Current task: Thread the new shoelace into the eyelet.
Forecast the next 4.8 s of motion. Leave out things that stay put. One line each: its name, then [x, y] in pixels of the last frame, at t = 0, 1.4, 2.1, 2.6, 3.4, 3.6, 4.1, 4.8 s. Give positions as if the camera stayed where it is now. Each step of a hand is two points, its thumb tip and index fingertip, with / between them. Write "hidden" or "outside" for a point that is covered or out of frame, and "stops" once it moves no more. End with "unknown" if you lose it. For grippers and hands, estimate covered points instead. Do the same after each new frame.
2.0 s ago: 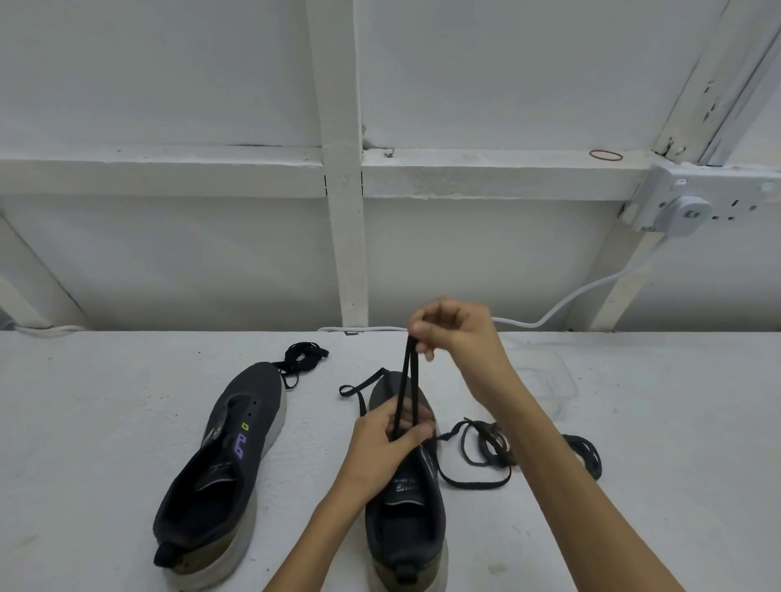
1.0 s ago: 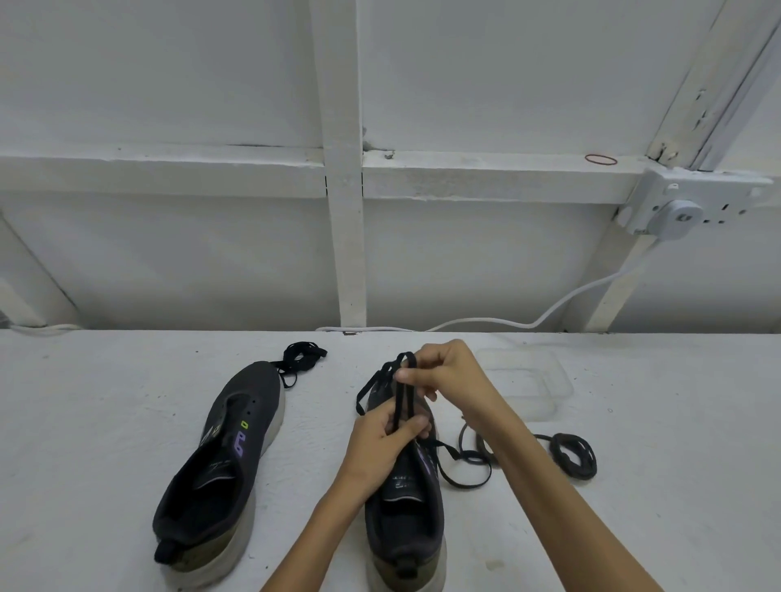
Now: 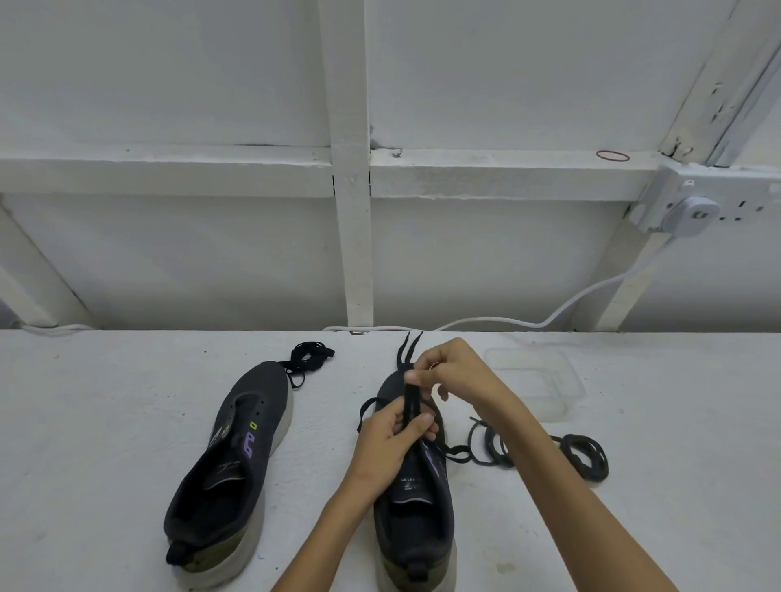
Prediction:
black flat shoelace: [411, 395] [415, 380] [419, 356] [415, 432] [412, 428] stops
left hand: [427, 414]/[431, 412] [450, 437]/[440, 412] [431, 381]/[429, 371] [301, 426]/[304, 412] [369, 371]/[372, 372] [349, 363]/[363, 349] [372, 436]/[377, 433] [388, 447]/[388, 444]
right hand: [405, 378]/[415, 386] [407, 354]/[419, 360] [426, 357]/[419, 338] [501, 447]/[490, 438] [432, 358]/[434, 360] [441, 367]/[439, 370] [444, 453]/[440, 460] [405, 437]/[416, 446]

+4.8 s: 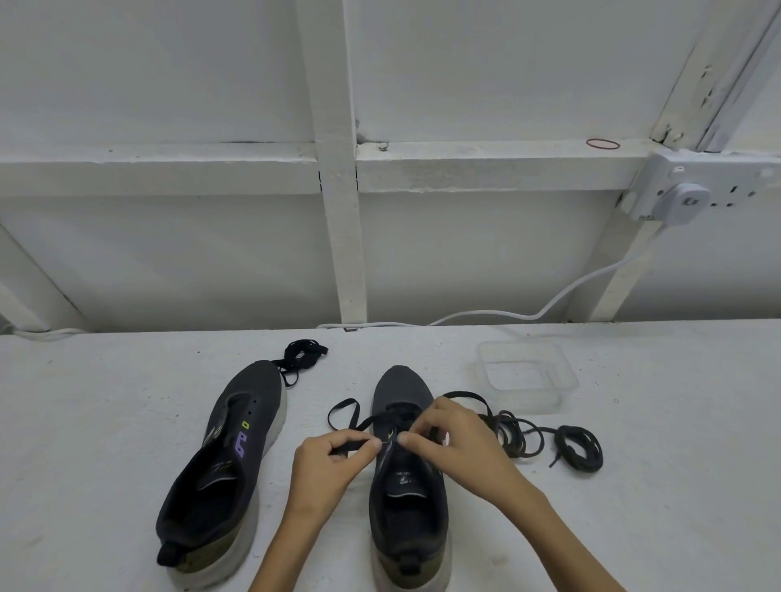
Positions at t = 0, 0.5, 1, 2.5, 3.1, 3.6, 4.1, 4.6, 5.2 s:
black flat shoelace: [400, 420] [402, 418] [401, 418] [412, 426] [412, 427] [407, 423] [404, 421] [402, 423] [408, 406]
left hand: [380, 443]/[380, 440] [382, 444]/[383, 442] [389, 438]/[385, 449] [417, 444]/[413, 439] [420, 448]/[411, 448] [409, 450]/[407, 449] [413, 450]/[399, 424] [418, 458]/[396, 412] [440, 453]/[427, 420]
right hand: [396, 433]/[408, 441] [400, 451]/[395, 449] [398, 451]/[393, 440] [435, 452]/[426, 447] [424, 451]/[420, 439] [437, 450]/[419, 439] [399, 439]/[396, 439] [401, 428]/[400, 429] [400, 366]/[408, 369]

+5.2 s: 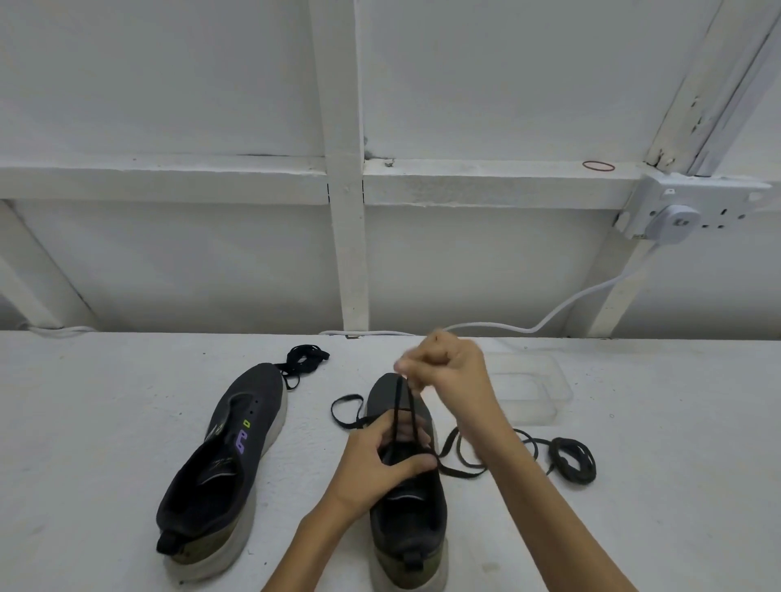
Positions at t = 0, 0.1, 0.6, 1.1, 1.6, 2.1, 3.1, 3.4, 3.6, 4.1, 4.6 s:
black flat shoelace: [404, 409] [403, 396] [409, 426] [403, 402] [384, 381] [396, 407] [397, 371] [395, 439] stops
left hand: [434, 457]/[423, 424] [433, 458]/[422, 424] [428, 448]/[422, 419] [435, 447]/[426, 422] [426, 450]/[416, 425] [432, 447]/[421, 423] [379, 372]/[389, 357] [305, 432]/[300, 402] [317, 407]/[311, 385] [371, 367]/[382, 359] [339, 367]/[358, 356]
right hand: [398, 370]/[405, 373] [398, 320]/[402, 321] [400, 400]/[428, 429] [390, 366]/[405, 376] [400, 307]/[411, 325] [384, 389]/[399, 396] [424, 359]/[414, 340] [471, 495]/[463, 463] [446, 411]/[451, 410] [409, 361]/[420, 357] [426, 374]/[423, 373]

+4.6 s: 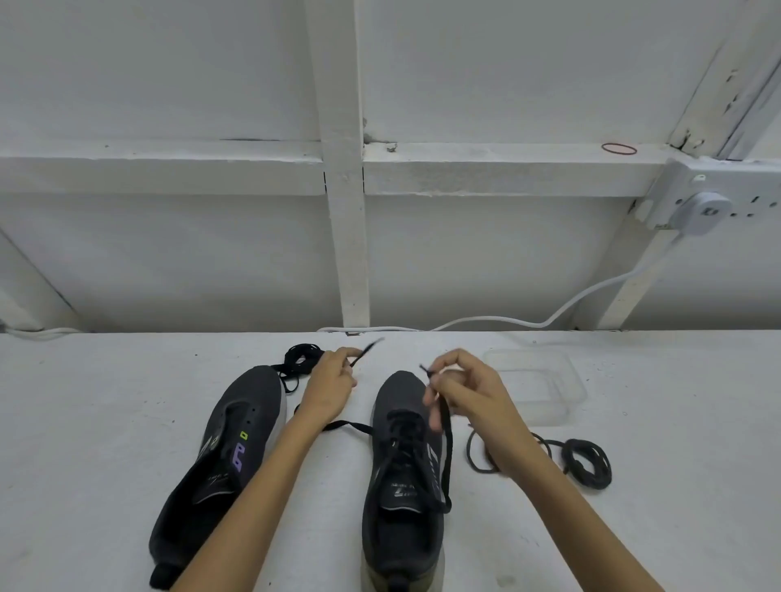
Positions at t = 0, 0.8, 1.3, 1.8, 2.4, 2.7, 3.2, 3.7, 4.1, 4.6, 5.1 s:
left hand: [340, 369]/[360, 356] [386, 470]/[394, 471] [425, 474]/[424, 470] [433, 478]/[428, 467] [427, 480]/[427, 468] [425, 479]/[426, 474] [421, 484]/[425, 470] [422, 480]/[419, 472] [414, 487]/[414, 484] [416, 487]/[415, 483] [423, 477]/[419, 483]
right hand: [436, 381]/[433, 380] [437, 434]/[435, 428] [440, 478]/[434, 478] [436, 471]/[433, 483] [439, 477]/[446, 490] [440, 468]/[440, 482] [435, 467]/[434, 482] [424, 487]/[428, 468] [423, 508]/[427, 462] [428, 497]/[424, 462] [421, 501]/[430, 480]

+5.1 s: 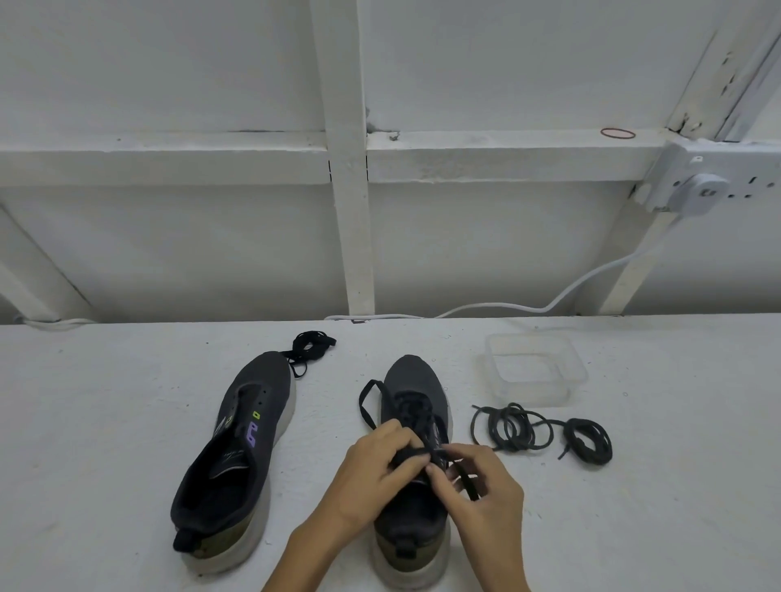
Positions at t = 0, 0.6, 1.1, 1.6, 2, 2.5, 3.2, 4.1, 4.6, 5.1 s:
black flat shoelace: [412, 411] [403, 412] [398, 414] [397, 412] [397, 415] [400, 415] [403, 417] [409, 424] [408, 427] [405, 435]
left hand: [428, 450]/[425, 457] [410, 439]/[411, 449] [364, 444]/[377, 442] [378, 454]/[383, 454] [387, 450]/[387, 447] [400, 439]/[393, 434] [414, 462]/[414, 433] [401, 441]/[406, 438] [395, 428]/[404, 426] [395, 442]/[404, 422]
right hand: [427, 474]/[435, 454] [416, 463]/[413, 429] [389, 450]/[405, 462] [394, 456]/[393, 458] [395, 455]/[395, 457] [398, 459]/[394, 450] [402, 460]/[402, 461] [414, 459]/[415, 441] [419, 451]/[420, 450] [399, 463]/[402, 456]

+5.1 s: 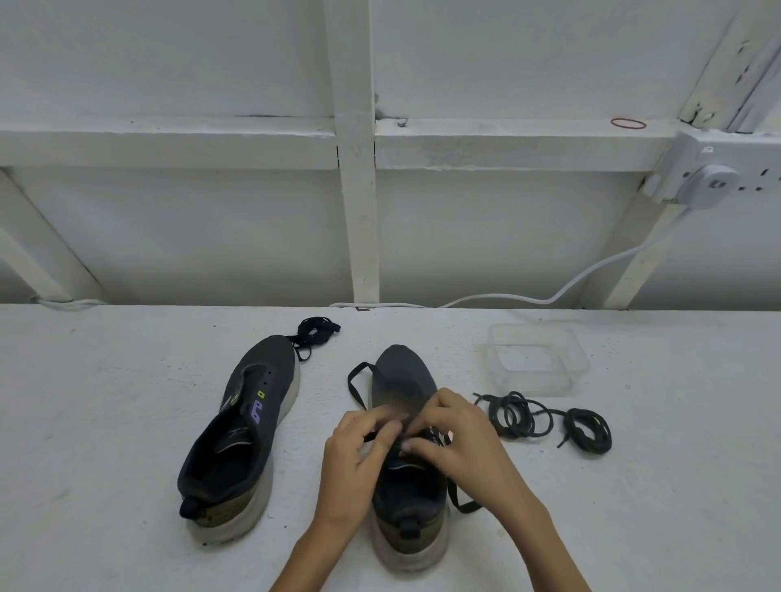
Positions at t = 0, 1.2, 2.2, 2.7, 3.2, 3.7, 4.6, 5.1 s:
black flat shoelace: [405, 416] [402, 420] [407, 398] [403, 395] [406, 351] [396, 385] [403, 403] [402, 399]
left hand: [396, 423]/[404, 404] [434, 436]/[432, 397] [436, 441]/[426, 405] [437, 440]/[429, 405] [427, 432]/[425, 397] [341, 413]/[340, 366] [386, 389]/[390, 384] [387, 394]/[387, 400]
right hand: [399, 443]/[402, 437] [403, 423]/[399, 421] [424, 311]/[430, 318] [390, 356]/[401, 370] [415, 253]/[410, 261] [419, 392]/[420, 364] [438, 397]/[431, 399] [418, 399]/[422, 405]

